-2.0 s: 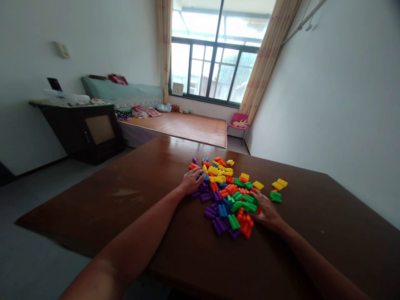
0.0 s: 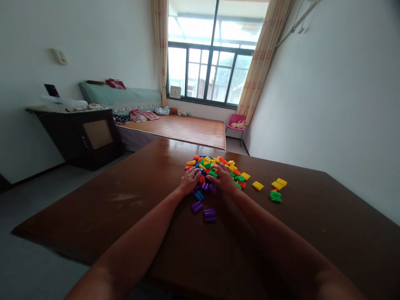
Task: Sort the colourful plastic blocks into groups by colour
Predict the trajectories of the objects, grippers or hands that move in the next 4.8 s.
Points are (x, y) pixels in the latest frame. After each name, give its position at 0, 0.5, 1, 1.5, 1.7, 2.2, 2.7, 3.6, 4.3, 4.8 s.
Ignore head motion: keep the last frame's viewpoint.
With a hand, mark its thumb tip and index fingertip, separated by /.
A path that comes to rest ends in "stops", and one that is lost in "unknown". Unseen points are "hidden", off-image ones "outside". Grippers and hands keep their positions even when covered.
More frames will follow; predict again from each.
pile of colourful plastic blocks: (213, 174) (214, 174) (214, 177) (211, 181) (212, 181) (219, 195) (215, 199) (219, 203) (223, 197) (227, 190)
left hand: (200, 173)/(200, 170) (198, 172)/(199, 170) (192, 162)/(194, 162) (197, 153)/(197, 156) (204, 156)/(204, 159) (221, 161)/(222, 166) (219, 153)/(219, 154) (248, 166)/(244, 169) (201, 200)/(203, 184) (226, 220)/(235, 205)
right hand: (208, 177)/(210, 168) (277, 169)/(275, 169) (255, 173)/(247, 170) (249, 180)/(243, 175) (243, 183)/(238, 179) (258, 175)/(249, 179) (249, 178)/(244, 173) (259, 173)/(249, 175) (261, 173)/(251, 178) (263, 186)/(254, 186)

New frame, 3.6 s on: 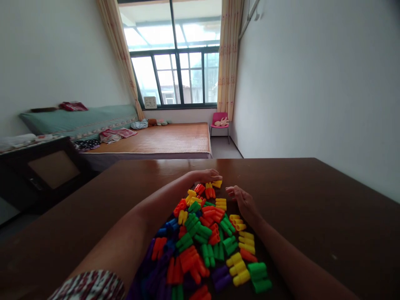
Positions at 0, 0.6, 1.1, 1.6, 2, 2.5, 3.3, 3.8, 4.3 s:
pile of colourful plastic blocks: (198, 238) (196, 241) (198, 231) (193, 226) (190, 230) stops
orange plastic block: hidden hidden hidden hidden hidden hidden hidden (205, 229) (239, 191)
left hand: (224, 178)/(222, 181) (138, 276)/(151, 235) outside/(201, 263) unknown
right hand: (236, 189)/(227, 192) (239, 187)/(231, 193) (243, 208)/(235, 207) (248, 212)/(239, 206) (250, 210)/(243, 205) (243, 226)/(236, 215) (238, 228)/(233, 220) (214, 235)/(201, 224) (244, 200)/(239, 196)

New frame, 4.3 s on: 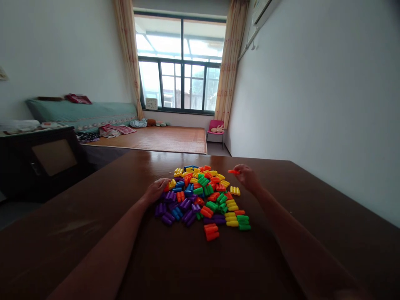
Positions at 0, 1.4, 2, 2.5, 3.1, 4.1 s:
orange plastic block: (234, 172) (244, 171) stops
orange plastic block: hidden (215, 179) (236, 172) (247, 172) (253, 173) (253, 173)
right hand: (236, 178)/(233, 176) (212, 179)/(213, 176) (236, 174)/(233, 171) (245, 172)/(241, 170) (214, 189)/(210, 183) unknown

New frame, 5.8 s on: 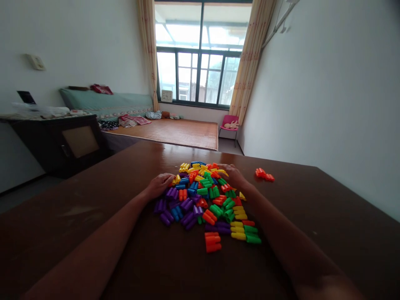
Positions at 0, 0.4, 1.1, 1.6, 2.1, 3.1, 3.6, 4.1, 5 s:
orange plastic block: (221, 169) (227, 168) (261, 181) stops
orange plastic block: hidden hidden hidden hidden (224, 178) (247, 166) (270, 175) stops
left hand: (176, 176)/(177, 179) (175, 177)/(177, 178) (176, 179)/(177, 178) (176, 179)/(177, 179) (181, 177)/(185, 173) (169, 172)/(172, 170) (162, 172)/(164, 171) (163, 173)/(165, 172) (165, 174)/(167, 174)
right hand: (222, 172)/(219, 166) (230, 174)/(224, 165) (259, 184)/(255, 182) (266, 182)/(261, 180) (223, 178)/(221, 177) (245, 172)/(244, 165) (267, 180)/(267, 175) (259, 171)/(260, 169) (227, 189)/(225, 185)

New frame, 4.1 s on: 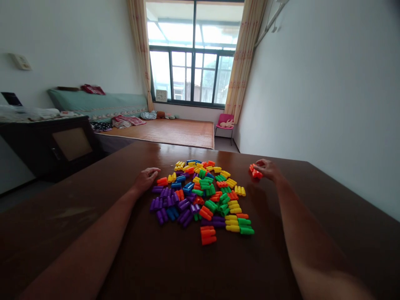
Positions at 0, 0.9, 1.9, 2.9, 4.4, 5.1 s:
orange plastic block: (221, 185) (221, 184) (231, 167) (264, 172) stops
orange plastic block: hidden hidden (216, 184) (216, 184) (223, 176) (270, 178)
right hand: (252, 168)/(253, 165) (221, 186)/(219, 182) (236, 175)/(231, 167) (267, 170)/(269, 171) (220, 179)/(219, 175) (266, 183)/(273, 177)

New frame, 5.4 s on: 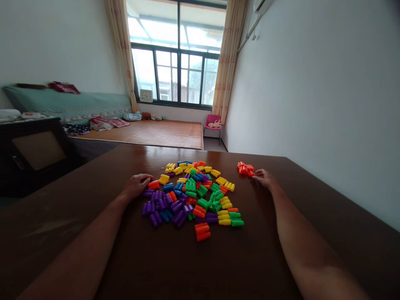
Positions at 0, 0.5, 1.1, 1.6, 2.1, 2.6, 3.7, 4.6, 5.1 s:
orange plastic block: (200, 164) (200, 164) (197, 165) (219, 165) (261, 176) (257, 176) stops
right hand: (253, 177)/(256, 174) (247, 163)/(247, 162) (197, 168)/(192, 165) (218, 161)/(217, 160) (264, 173)/(267, 177) (257, 171)/(259, 171) (258, 169)/(257, 166) (252, 175)/(255, 169) (255, 175)/(258, 169)

